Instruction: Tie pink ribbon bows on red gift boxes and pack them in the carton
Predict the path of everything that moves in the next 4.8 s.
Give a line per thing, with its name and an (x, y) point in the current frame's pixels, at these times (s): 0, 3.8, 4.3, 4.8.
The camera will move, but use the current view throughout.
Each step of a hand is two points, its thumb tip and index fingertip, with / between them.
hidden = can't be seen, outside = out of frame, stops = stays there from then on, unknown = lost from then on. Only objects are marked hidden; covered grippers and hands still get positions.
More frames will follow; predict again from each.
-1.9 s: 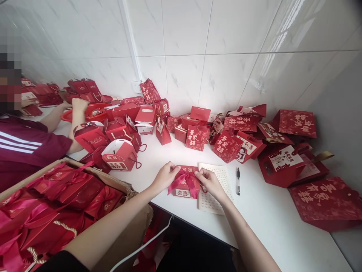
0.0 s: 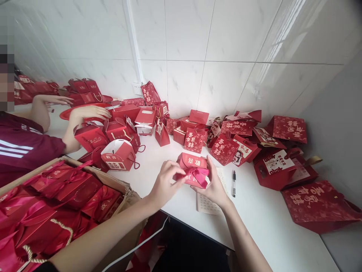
red gift box with pink ribbon bow: (193, 170) (28, 254) (118, 208) (118, 200)
left hand: (184, 175)/(185, 176) outside/(41, 246) (68, 212)/(110, 219) (70, 206)/(116, 210)

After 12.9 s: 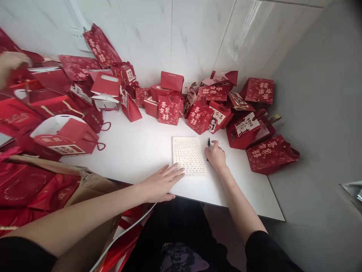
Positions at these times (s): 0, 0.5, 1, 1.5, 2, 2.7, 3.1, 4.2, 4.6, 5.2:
black and clear pen: (208, 149) (214, 175) (219, 174) (218, 172) (219, 173) (219, 177) (235, 185) hidden hidden hidden
left hand: (173, 196)/(184, 177) (168, 192)/(182, 180) (167, 190)/(182, 180) (168, 188)/(182, 180) (169, 189)/(181, 180) (167, 189)/(182, 180) (166, 192)/(181, 180) (162, 181)/(168, 164) (153, 173)/(154, 170) (144, 164)/(144, 164)
right hand: (208, 148)/(212, 142) (214, 166)/(211, 169) (201, 167)/(206, 176) (202, 170)/(208, 178) (202, 171)/(208, 178) (209, 167)/(212, 170) (217, 171)/(221, 179) unknown

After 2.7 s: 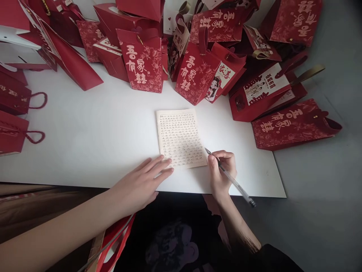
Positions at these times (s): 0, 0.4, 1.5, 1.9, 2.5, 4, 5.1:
black and clear pen: (230, 178) (249, 183) hidden hidden hidden (208, 148) (208, 148)
tapered red gift box with white cartoon label: (69, 59) (69, 59) (69, 59) (69, 59) (71, 67) (112, 135) (111, 137)
left hand: (154, 187)/(173, 173) (154, 191)/(172, 173) (143, 185)/(151, 156) (130, 170)/(133, 164) (113, 162)/(117, 159) (59, 117)/(73, 119) (56, 129)/(57, 102)
right hand: (210, 156)/(214, 159) (220, 158)/(223, 168) unknown

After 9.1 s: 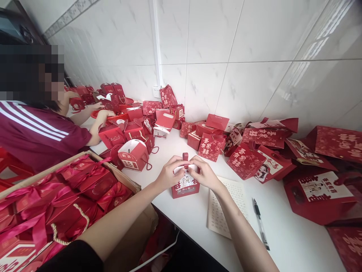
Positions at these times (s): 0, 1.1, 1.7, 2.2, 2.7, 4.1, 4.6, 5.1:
tapered red gift box with white cartoon label: (186, 180) (185, 181) (185, 181) (185, 180) (185, 181) (185, 181) (199, 160) (214, 160)
left hand: (183, 168)/(191, 163) (183, 168)/(190, 164) (183, 168)/(190, 163) (184, 168)/(190, 163) (184, 168)/(191, 163) (184, 168)/(190, 163) (187, 173)/(177, 148) (191, 175)/(181, 144)
right hand: (189, 168)/(186, 169) (189, 167)/(186, 169) (190, 167)/(186, 169) (190, 167)/(186, 169) (190, 167)/(187, 169) (189, 167)/(185, 168) (216, 150)/(215, 153) (244, 149)/(243, 146)

